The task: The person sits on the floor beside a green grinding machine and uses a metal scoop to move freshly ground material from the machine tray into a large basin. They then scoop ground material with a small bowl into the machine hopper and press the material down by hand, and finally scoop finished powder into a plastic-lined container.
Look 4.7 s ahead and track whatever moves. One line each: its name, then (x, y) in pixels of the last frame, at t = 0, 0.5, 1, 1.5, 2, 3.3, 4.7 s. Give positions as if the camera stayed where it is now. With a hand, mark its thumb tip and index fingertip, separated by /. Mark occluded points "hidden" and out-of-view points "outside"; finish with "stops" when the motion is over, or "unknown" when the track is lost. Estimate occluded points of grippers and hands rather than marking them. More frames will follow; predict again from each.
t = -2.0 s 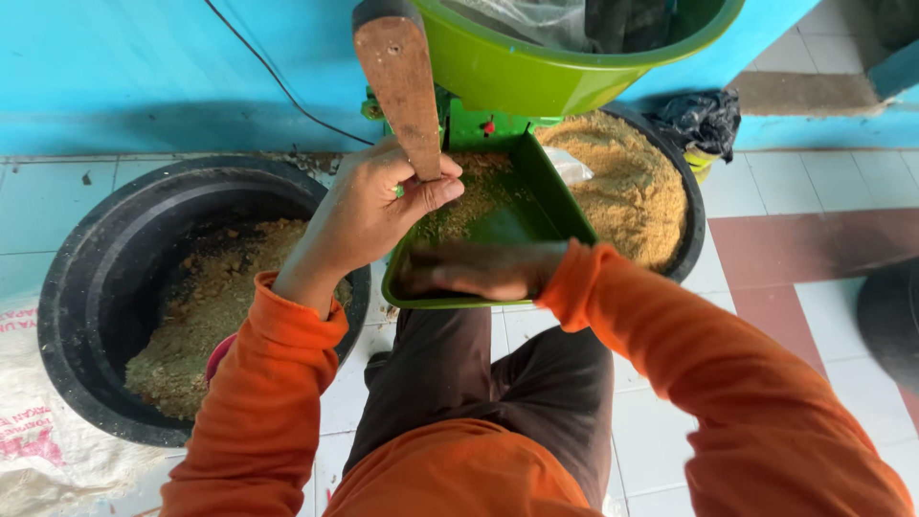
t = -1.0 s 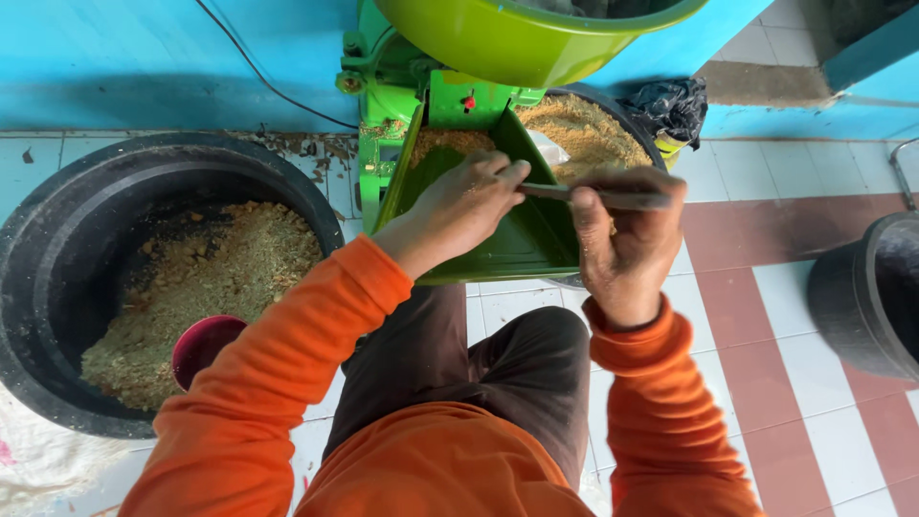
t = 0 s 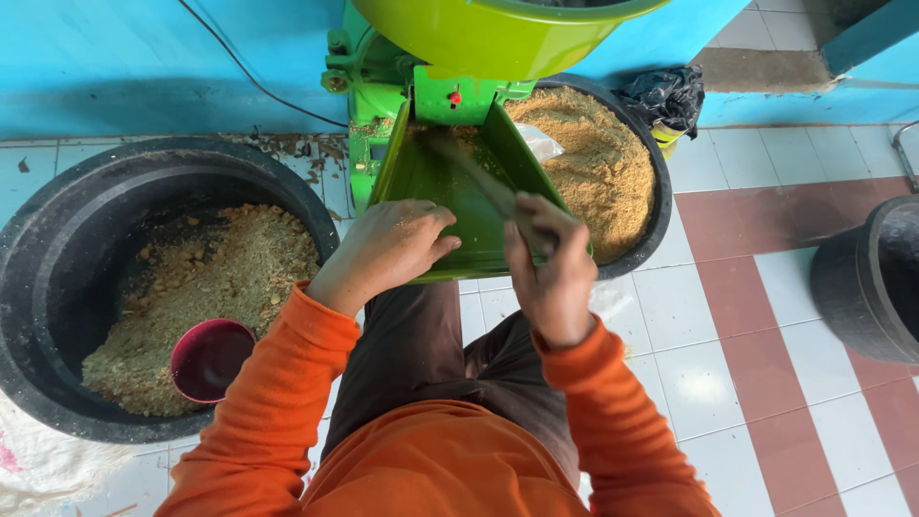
flat wooden stick: (491, 190) (558, 227) (571, 232) (488, 193) (519, 177) (584, 205) (533, 202)
left hand: (453, 244)/(447, 223) (463, 253)/(440, 248) (434, 178)/(435, 176) (451, 235)/(455, 216) (455, 238)/(453, 212) (439, 187)/(443, 169) (447, 203)/(424, 223)
right hand: (519, 230)/(554, 224) (591, 256)/(628, 255) (606, 269)/(647, 268) (517, 236)/(547, 227) (539, 219)/(564, 207) (648, 242)/(679, 244) (576, 259)/(591, 245)

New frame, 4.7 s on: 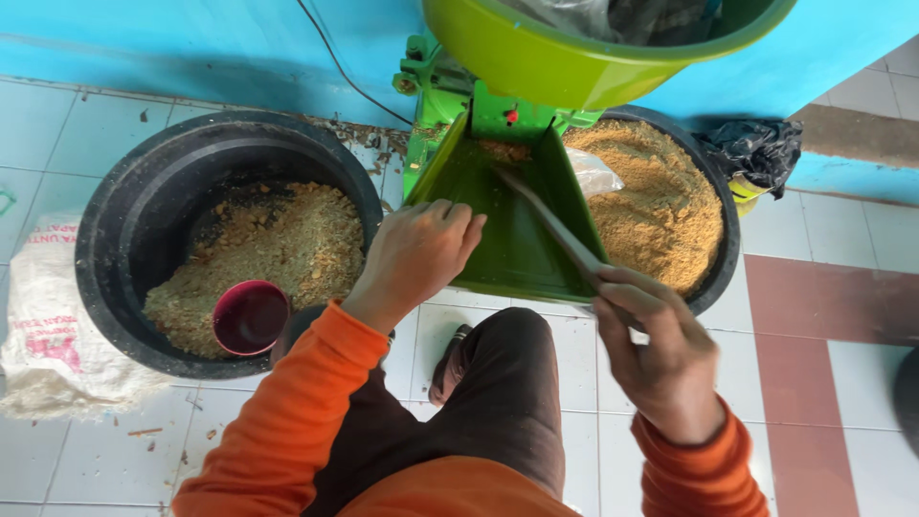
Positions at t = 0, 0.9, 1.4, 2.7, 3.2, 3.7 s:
flat wooden stick: (563, 236) (560, 240) (522, 225) (529, 205) (535, 208) (566, 229)
left hand: (479, 219)/(453, 234) (488, 246)/(459, 256) (494, 248)/(465, 257) (491, 256)/(488, 247) (499, 247)/(494, 221) (495, 245)/(486, 232)
right hand: (596, 303)/(613, 292) (594, 283)/(606, 286) (555, 267)/(562, 261) (555, 254)/(556, 246) (553, 253)/(554, 245) (595, 265)/(603, 263)

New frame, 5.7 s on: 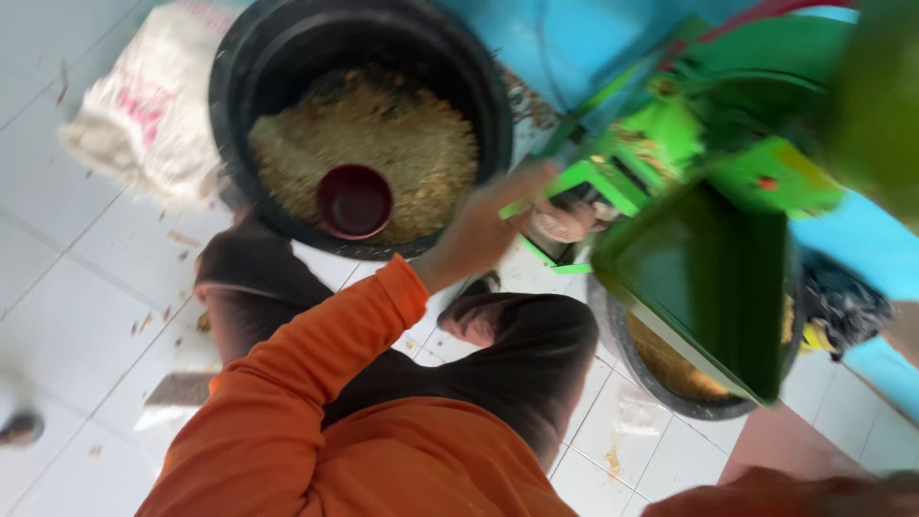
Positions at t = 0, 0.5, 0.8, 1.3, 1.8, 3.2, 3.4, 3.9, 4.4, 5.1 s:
small black bowl with red interior: (353, 201) (363, 205) (367, 216) (364, 138) (431, 115) (403, 88) (431, 120) (409, 132) (410, 137) (396, 142)
left hand: (538, 212)/(549, 199) (306, 107)/(305, 119) (325, 123)/(302, 118) (340, 151)/(309, 135) (384, 182)/(361, 157) (371, 201)/(364, 173) (372, 200)/(366, 170) (396, 209)/(395, 203) (364, 160)/(366, 161) (342, 92)/(340, 95)

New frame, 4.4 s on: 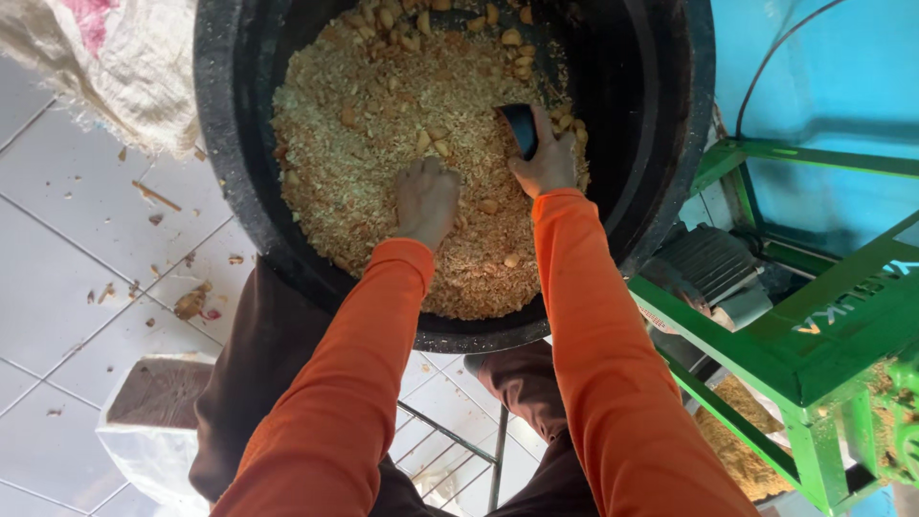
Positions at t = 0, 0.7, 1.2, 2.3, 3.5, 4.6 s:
small black bowl with red interior: (520, 131) (504, 164) (513, 162) (555, 69) (484, 92) (540, 167)
left hand: (449, 186)/(452, 185) (456, 99)/(450, 97) outside (437, 305)/(430, 246) (456, 299)/(454, 241) (464, 216)/(450, 181)
right hand: (514, 159)/(539, 96) (479, 194)/(508, 122) (481, 174)/(516, 105) (512, 82)/(576, 39) (488, 129)/(481, 67) (592, 168)/(571, 140)

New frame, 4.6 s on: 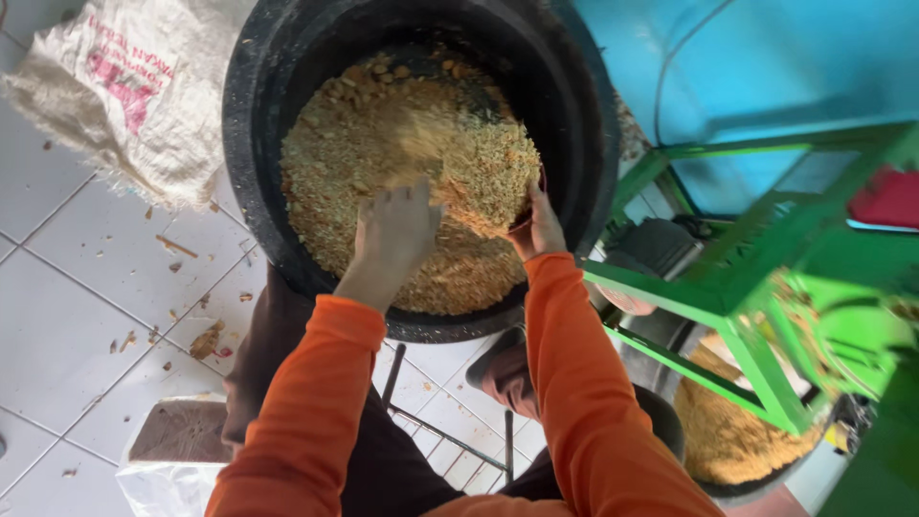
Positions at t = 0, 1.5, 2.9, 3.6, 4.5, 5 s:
small black bowl with red interior: (495, 180) outside outside outside outside outside
left hand: (438, 214)/(424, 191) outside (865, 485)/(885, 453) outside outside outside
right hand: (534, 172)/(516, 156) outside outside outside outside outside

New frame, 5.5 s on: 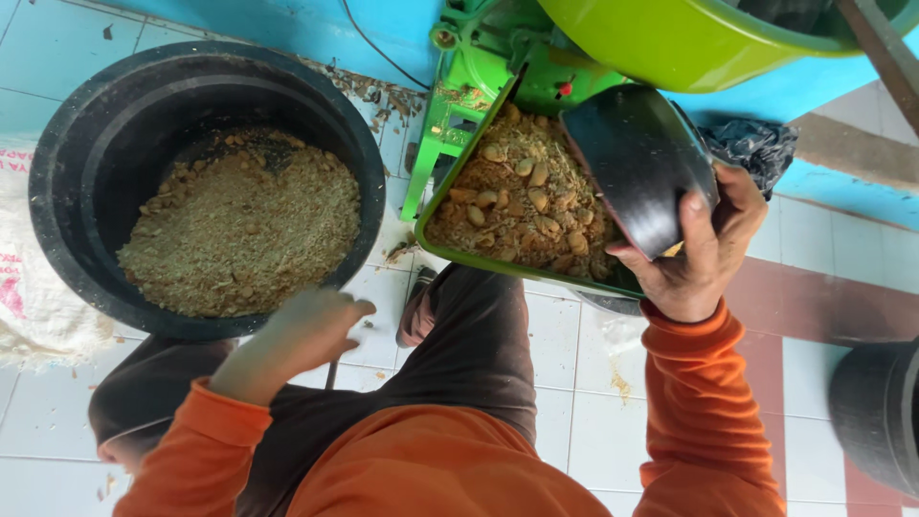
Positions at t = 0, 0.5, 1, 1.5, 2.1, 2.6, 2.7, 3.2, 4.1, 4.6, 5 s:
small black bowl with red interior: (639, 165) (647, 170) (657, 169) (624, 179) (559, 163) (558, 167) (452, 163) (286, 140) (254, 146) (234, 204) (282, 174)
left hand: (369, 331)/(369, 315) (529, 164)/(521, 161) (544, 132)/(525, 137) (392, 234)/(393, 226) (348, 348)/(347, 332) (302, 327)/(292, 296) (262, 301)/(252, 284) (269, 288)/(267, 271) (243, 285)/(235, 257) (245, 278)/(237, 250) (241, 275)/(231, 247)
right hand: (606, 250)/(693, 195) (606, 243)/(710, 188) (614, 235)/(722, 183) (598, 260)/(694, 197) (557, 235)/(603, 157) (522, 283)/(614, 202) (425, 286)/(481, 203) (285, 167)/(271, 124) (257, 165)/(236, 130) (250, 205)/(230, 175) (293, 192)/(273, 154)

